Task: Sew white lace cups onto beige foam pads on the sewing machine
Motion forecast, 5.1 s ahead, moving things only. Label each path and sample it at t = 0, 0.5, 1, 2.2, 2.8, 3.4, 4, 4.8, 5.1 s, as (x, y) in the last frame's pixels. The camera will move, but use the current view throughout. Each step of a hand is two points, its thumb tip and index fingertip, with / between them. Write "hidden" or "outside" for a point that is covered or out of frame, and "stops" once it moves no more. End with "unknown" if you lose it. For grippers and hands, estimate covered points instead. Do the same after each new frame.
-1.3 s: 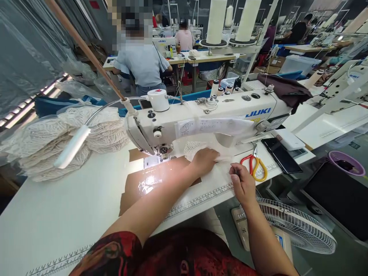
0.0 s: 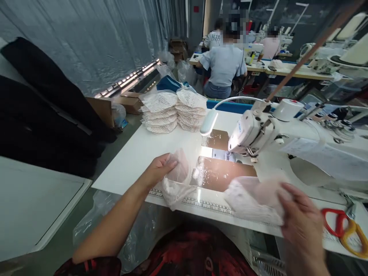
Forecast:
white lace cup with beige foam pad: (254, 199) (215, 199) (197, 199) (218, 200) (221, 184) (217, 192) (205, 202) (208, 207) (212, 206)
white lace cup with beige foam pad: (177, 181) (163, 164) stops
left hand: (178, 162)/(180, 164) (209, 210)/(214, 190) (197, 198)/(193, 202) (211, 210)/(218, 205) (203, 181)/(205, 175) (197, 207)/(204, 191) (210, 212)/(210, 199) (215, 200)/(210, 198) (226, 197)/(219, 199)
right hand: (281, 205)/(279, 192) (225, 203)/(227, 187) (228, 187)/(225, 175) (223, 198)/(227, 185) (232, 189)/(230, 193) (223, 197)/(219, 190) (212, 197)/(214, 203) (215, 195)/(215, 199) (224, 194)/(226, 200)

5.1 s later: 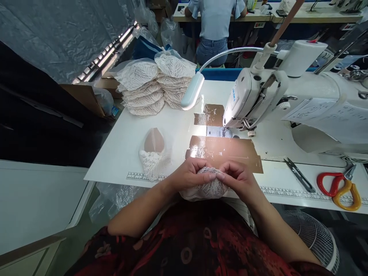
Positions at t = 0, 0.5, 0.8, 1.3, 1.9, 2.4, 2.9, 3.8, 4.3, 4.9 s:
white lace cup with beige foam pad: (205, 186) (195, 117) (206, 138) (208, 137) (212, 129) (209, 124) (207, 126) (162, 136) stops
white lace cup with beige foam pad: (154, 152) (154, 152) (154, 152) (154, 152) (154, 152) (154, 152) (154, 152) (135, 165) (194, 182) (246, 156)
left hand: (218, 177)/(212, 178) (200, 127)/(196, 132) (228, 150)/(223, 155) (224, 149)/(218, 152) (223, 140)/(223, 137) (221, 137)/(224, 133) (217, 139)/(220, 130) (137, 149)/(136, 153) (200, 157)/(206, 147) (188, 162)/(186, 138)
right hand: (216, 174)/(219, 179) outside unknown

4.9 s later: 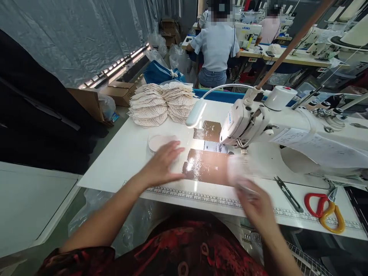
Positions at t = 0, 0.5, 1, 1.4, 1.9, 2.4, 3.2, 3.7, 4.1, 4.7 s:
white lace cup with beige foam pad: (240, 172) (209, 192) (208, 190) (201, 188) (206, 185) (204, 201) (208, 195) (190, 150) (202, 150) (204, 151)
left hand: (186, 175)/(186, 151) (198, 191)/(213, 180) (196, 185)/(200, 185) (188, 165)/(198, 171) (208, 199)/(210, 192) (205, 197)/(205, 187) (214, 179)/(211, 185) (186, 135)/(183, 140) (215, 162)/(216, 165) (219, 157)/(221, 154)
right hand: (238, 191)/(237, 185) (216, 184)/(216, 182) (214, 187)/(221, 174) (218, 184)/(215, 188) (224, 176)/(221, 180) (208, 191)/(207, 192) (216, 179)/(219, 186) (241, 169)/(238, 167) (231, 161)/(223, 162) (227, 164)/(219, 159)

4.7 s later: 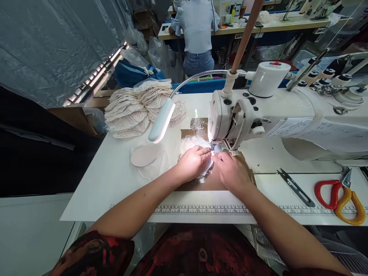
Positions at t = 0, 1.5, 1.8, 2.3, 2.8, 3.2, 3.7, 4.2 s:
white lace cup with beige foam pad: (196, 153) (206, 183) (206, 182) (199, 170) (201, 168) (202, 167) stops
left hand: (211, 160)/(213, 156) (208, 172)/(212, 166) (208, 170)/(213, 158) (200, 162)/(211, 152) (207, 166)/(204, 169) (203, 168)/(205, 169) (204, 171)/(213, 170) (205, 173)/(214, 171)
right hand: (222, 166)/(212, 161) (221, 165)/(212, 158) (222, 163)/(214, 161) (220, 162)/(212, 155) (226, 164)/(216, 162) (223, 173)/(215, 172) (224, 174)/(216, 175) (227, 173)/(216, 170)

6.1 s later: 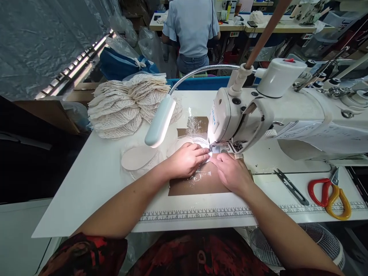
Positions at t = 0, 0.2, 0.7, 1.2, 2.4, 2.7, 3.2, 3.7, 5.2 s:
white lace cup with beige foam pad: (192, 151) (191, 148) (191, 145) (195, 158) (196, 161) (197, 160) (197, 160) (196, 161) (194, 149)
left hand: (203, 163)/(211, 157) (200, 159)/(210, 154) (200, 155)/(208, 149) (199, 154)/(197, 151) (204, 164)/(207, 155) (205, 167)/(210, 159) (203, 167)/(207, 162) (204, 167)/(209, 159) (205, 161)/(208, 152)
right hand: (221, 167)/(210, 160) (220, 164)/(209, 155) (222, 163)/(210, 157) (223, 162)/(211, 157) (219, 167)/(210, 164) (219, 171)/(211, 171) (223, 164)/(214, 160) (220, 165)/(211, 162) (221, 162)/(212, 156)

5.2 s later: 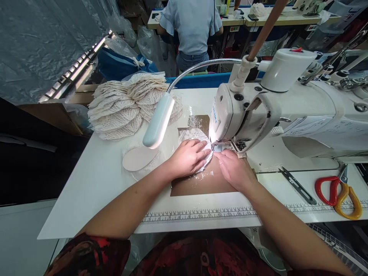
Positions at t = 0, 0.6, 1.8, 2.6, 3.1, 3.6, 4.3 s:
left hand: (206, 161)/(210, 151) (206, 166)/(211, 161) (207, 165)/(211, 158) (208, 161)/(203, 162) (209, 162)/(208, 162) (208, 168)/(211, 156) (206, 159)/(205, 159)
right hand: (223, 161)/(214, 155) (221, 163)/(211, 157) (222, 165)/(211, 161) (226, 162)/(215, 156) (223, 164)/(213, 159) (223, 161)/(213, 154) (211, 157)/(214, 157)

